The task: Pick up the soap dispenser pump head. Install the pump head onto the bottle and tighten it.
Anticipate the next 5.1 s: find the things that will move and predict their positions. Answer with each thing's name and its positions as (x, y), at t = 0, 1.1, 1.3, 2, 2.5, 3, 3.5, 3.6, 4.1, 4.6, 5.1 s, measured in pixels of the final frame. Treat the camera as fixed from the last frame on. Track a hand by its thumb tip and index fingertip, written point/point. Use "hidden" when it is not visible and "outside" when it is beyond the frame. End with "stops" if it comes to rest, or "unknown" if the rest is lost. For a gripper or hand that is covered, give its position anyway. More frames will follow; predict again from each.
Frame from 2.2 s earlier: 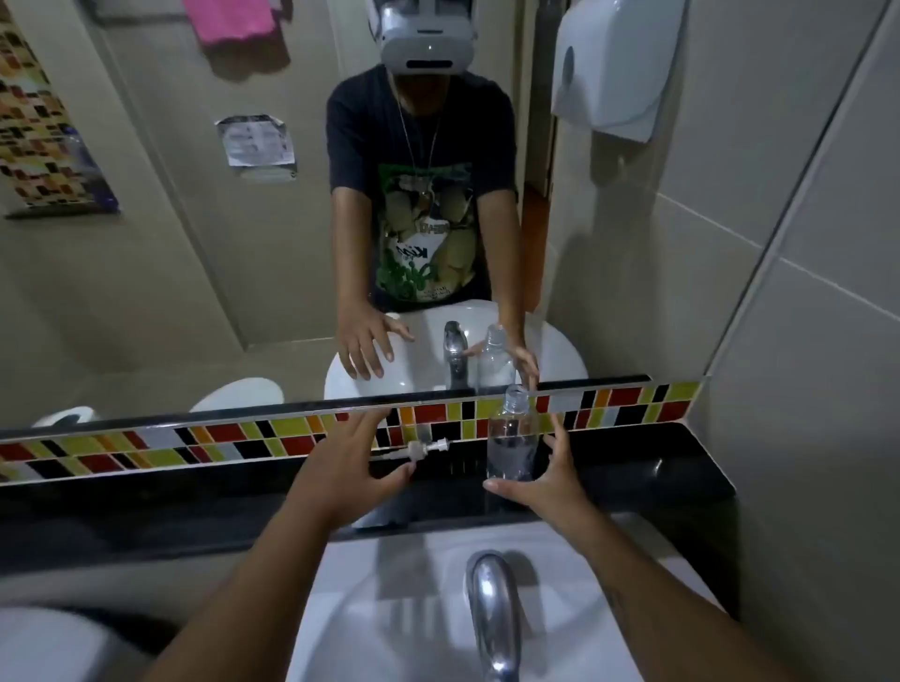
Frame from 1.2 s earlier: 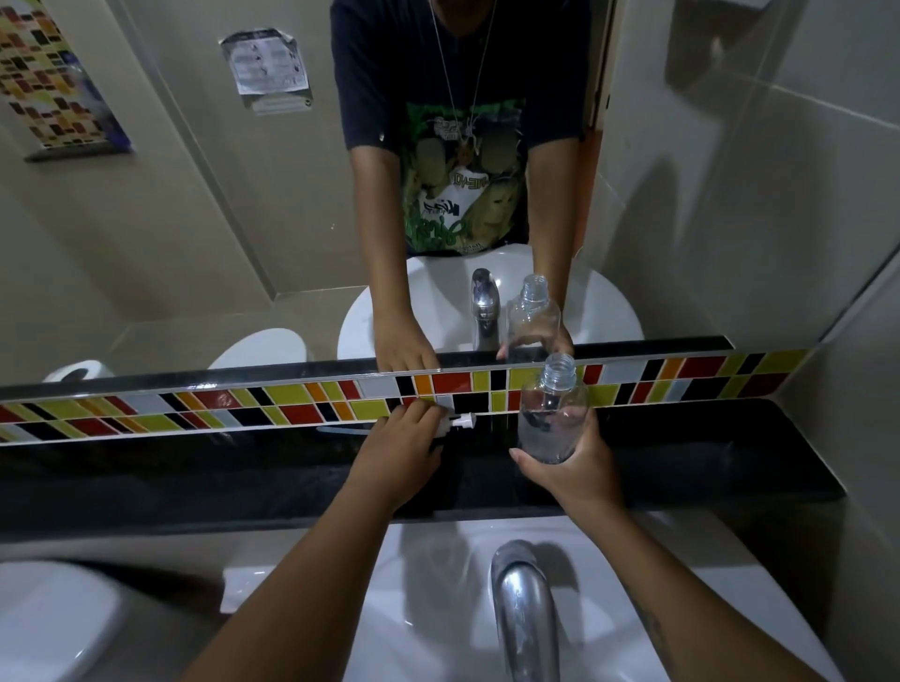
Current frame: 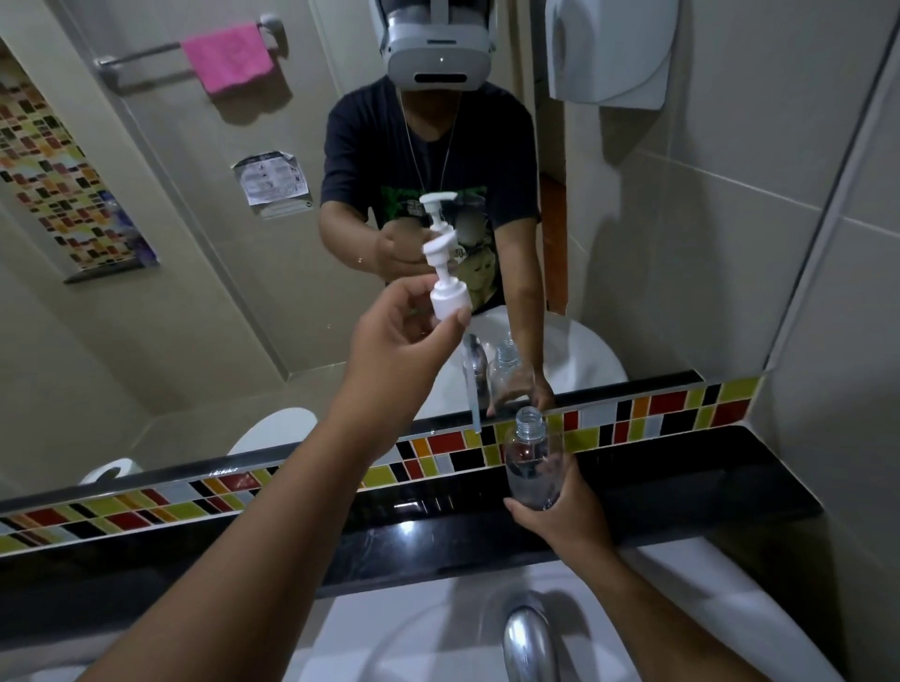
white pump head with tube: (450, 297) (511, 378) (519, 391) (528, 411) stops
left hand: (467, 315)/(458, 289) (524, 393)/(514, 368) (528, 409)/(522, 385) (536, 430)/(530, 403) (540, 419)/(526, 395) (548, 438)/(525, 396) (537, 430)/(519, 398) (552, 433)/(515, 394) (553, 432)/(518, 388) (539, 429)/(528, 402) (537, 422)/(522, 393)

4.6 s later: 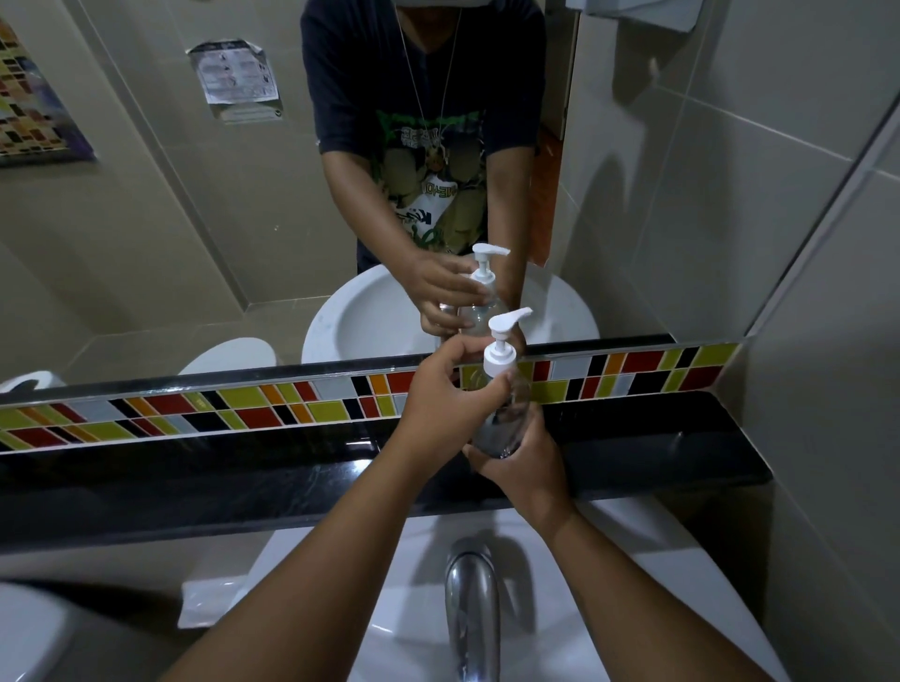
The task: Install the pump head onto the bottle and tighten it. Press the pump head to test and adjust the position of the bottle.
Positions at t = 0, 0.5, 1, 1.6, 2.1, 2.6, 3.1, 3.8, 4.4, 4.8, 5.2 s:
white pump head with tube: (499, 357) (499, 355) (501, 357) (497, 356) (493, 356) (496, 356) (495, 356) (452, 359) (450, 360) (451, 361) (438, 357)
clear plastic soap bottle: (499, 413) (497, 413) (498, 414) (497, 412) (497, 414) (498, 412) (495, 412) (455, 418) stops
left hand: (510, 373)/(501, 343) (508, 365)/(496, 333) (511, 370)/(500, 350) (511, 365)/(496, 350) (523, 364)/(487, 350) (509, 366)/(507, 353) (506, 367)/(506, 353) (470, 464)/(443, 395) (467, 476)/(431, 420) (475, 465)/(435, 417) (468, 461)/(435, 424)
right hand: (458, 449)/(503, 404) (460, 449)/(504, 403) (459, 448)/(504, 401) (456, 447)/(503, 402) (455, 454)/(500, 404) (459, 447)/(494, 401) (465, 458)/(482, 400) (447, 465)/(463, 409) (494, 450)/(500, 389) (442, 343)/(432, 291) (431, 330)/(416, 313)

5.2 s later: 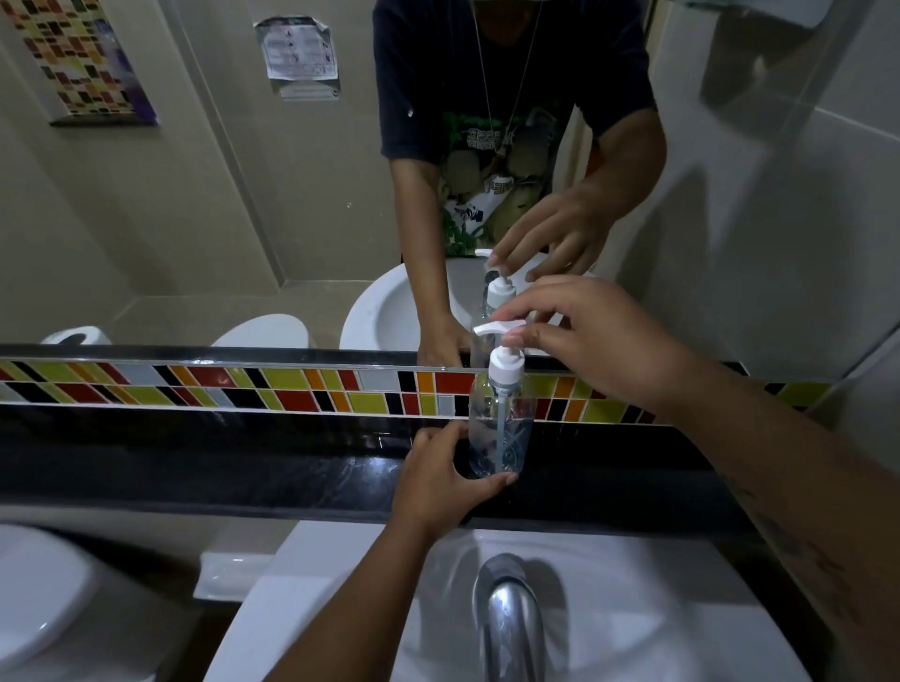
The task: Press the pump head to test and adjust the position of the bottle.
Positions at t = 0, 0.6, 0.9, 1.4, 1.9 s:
white pump head with tube: (506, 364) (507, 365) (504, 363) (497, 363) (485, 353)
clear plastic soap bottle: (501, 427) (500, 427) (498, 428) (491, 428) (479, 420)
left hand: (514, 477)/(480, 431) (512, 475)/(480, 430) (515, 485)/(476, 422) (480, 475)/(466, 431) (470, 468)/(458, 424)
right hand: (503, 333)/(487, 313) (526, 336)/(487, 331) (539, 343)/(520, 282) (497, 477)/(510, 428) (490, 472)/(502, 424)

